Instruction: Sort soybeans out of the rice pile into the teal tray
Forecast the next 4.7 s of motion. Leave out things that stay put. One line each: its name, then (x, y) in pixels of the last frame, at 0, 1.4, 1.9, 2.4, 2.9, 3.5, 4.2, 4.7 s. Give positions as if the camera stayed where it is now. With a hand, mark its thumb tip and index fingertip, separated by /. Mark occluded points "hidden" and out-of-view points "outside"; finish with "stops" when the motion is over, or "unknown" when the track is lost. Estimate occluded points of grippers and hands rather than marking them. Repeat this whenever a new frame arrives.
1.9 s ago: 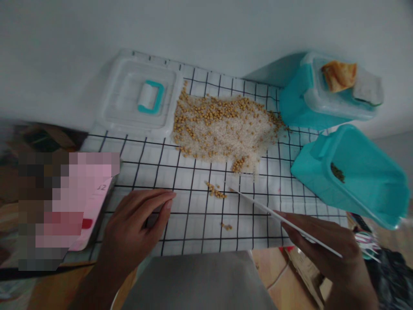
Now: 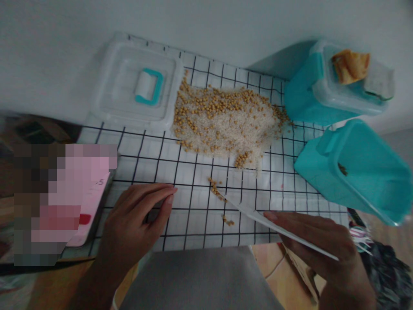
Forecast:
white slotted plastic scraper: (277, 227) (281, 221) (281, 231) (282, 229) (258, 274) (274, 238) (274, 233) (266, 239)
left hand: (168, 202)/(176, 192) (170, 202)/(176, 192) (170, 201)/(176, 192) (170, 201)/(176, 191) (170, 201)/(176, 192) (178, 205)/(184, 192) (215, 208)/(226, 196) (207, 210)/(216, 205)
right hand: (289, 239)/(275, 222) (289, 235)/(277, 227) (286, 240)/(273, 227) (289, 242)/(279, 224) (286, 304)/(258, 265) (288, 253)/(273, 233) (281, 244)/(268, 224) (278, 253)/(262, 230)

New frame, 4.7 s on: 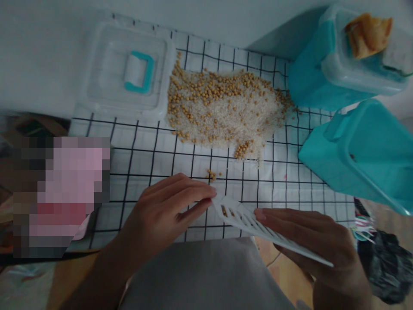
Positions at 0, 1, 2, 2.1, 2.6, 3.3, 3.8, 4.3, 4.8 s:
white slotted plastic scraper: (268, 231) (268, 227) (279, 216) (279, 216) (281, 211) (271, 223) (274, 216) (277, 216) (276, 193)
left hand: (206, 203)/(215, 196) (180, 197)/(186, 187) (184, 197)/(190, 187) (187, 195)/(193, 186) stops
right hand: (280, 244)/(264, 222) (281, 235)/(267, 219) (283, 229)/(278, 214) (284, 227)/(278, 213) (283, 223)/(278, 208) (278, 237)/(270, 217) (279, 229)/(272, 212) (280, 228)/(273, 211) (282, 206)/(278, 194)

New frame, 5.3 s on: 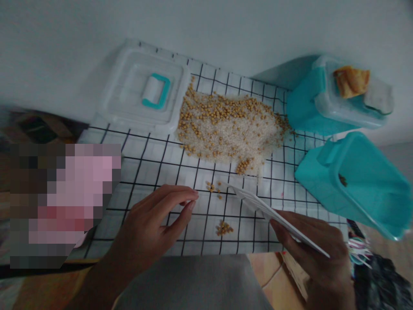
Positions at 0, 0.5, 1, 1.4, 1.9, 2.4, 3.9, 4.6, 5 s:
white slotted plastic scraper: (274, 217) (271, 213) (280, 208) (305, 208) (289, 189) (284, 190) (289, 215) (286, 213) (282, 210)
left hand: (190, 207)/(196, 199) (189, 208)/(196, 199) (197, 205)/(205, 197) (207, 195)/(215, 186) (221, 174)/(228, 164) (244, 162)/(256, 156) (233, 164)/(243, 158) stops
right hand: (280, 230)/(273, 216) (276, 227)/(271, 214) (285, 221)/(281, 210) (302, 220)/(305, 210) (290, 202)/(291, 192) (284, 203)/(285, 195) (289, 229)/(289, 219) (286, 226)/(287, 216) (281, 223)/(281, 212)

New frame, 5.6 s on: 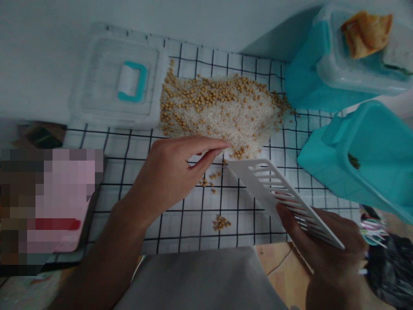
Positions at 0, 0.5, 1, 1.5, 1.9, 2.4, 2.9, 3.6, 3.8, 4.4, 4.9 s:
white slotted plastic scraper: (282, 197) (273, 206) (284, 192) (283, 194) (273, 203) (271, 214) (270, 216) (282, 180) (304, 181) (294, 174) (286, 181)
left hand: (218, 153)/(231, 146) (218, 152)/(231, 146) (217, 153)/(231, 146) (217, 153)/(230, 146) (217, 153)/(230, 146) (219, 154)/(230, 147) (218, 155)/(230, 149) (213, 151)/(225, 144) (212, 153)/(224, 145) (203, 168)/(212, 157) (208, 165)/(218, 156)
right hand: (283, 211)/(281, 202) (276, 218)/(273, 205) (284, 205)/(283, 196) (282, 208)/(283, 198) (274, 217)/(271, 204) (277, 228)/(271, 216) (275, 228)/(271, 218) (286, 193)/(284, 190) (303, 192)/(307, 194) (298, 186)/(299, 180) (291, 194)/(290, 188)

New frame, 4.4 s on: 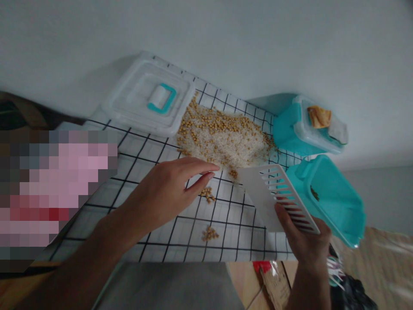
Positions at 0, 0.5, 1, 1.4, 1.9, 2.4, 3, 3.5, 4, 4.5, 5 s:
white slotted plastic scraper: (276, 196) (270, 201) (265, 200) (266, 200) (258, 205) (257, 203) (256, 209) (250, 212) (248, 216) stops
right hand: (277, 207)/(279, 202) (273, 211)/(272, 207) (266, 212)/(265, 208) (268, 212)/(266, 208) (262, 218)/(259, 215) (260, 216)/(258, 211) (259, 222)/(257, 219) (253, 224)/(251, 218) (252, 229)/(248, 221) (255, 229)/(252, 224) (253, 231)/(251, 225)

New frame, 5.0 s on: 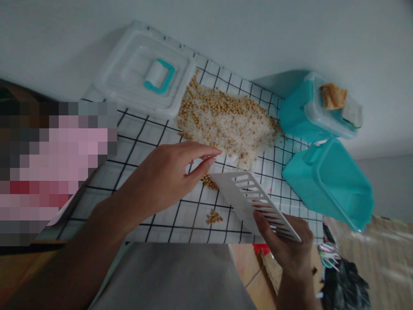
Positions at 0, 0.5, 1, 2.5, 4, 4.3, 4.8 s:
white slotted plastic scraper: (254, 202) (253, 203) (259, 198) (295, 190) (288, 182) (287, 186) (285, 185)
left hand: (214, 163)/(221, 154) (215, 163)/(222, 154) (214, 164)/(222, 155) (224, 161)/(230, 154) (276, 154)/(281, 160) (274, 157)/(277, 161) (272, 157)/(276, 161)
right hand: (257, 215)/(255, 209) (257, 215)/(254, 211) (262, 210)/(261, 206) (297, 200)/(298, 192) (292, 198)/(300, 189) (290, 201)/(296, 193) (290, 202)/(297, 193)

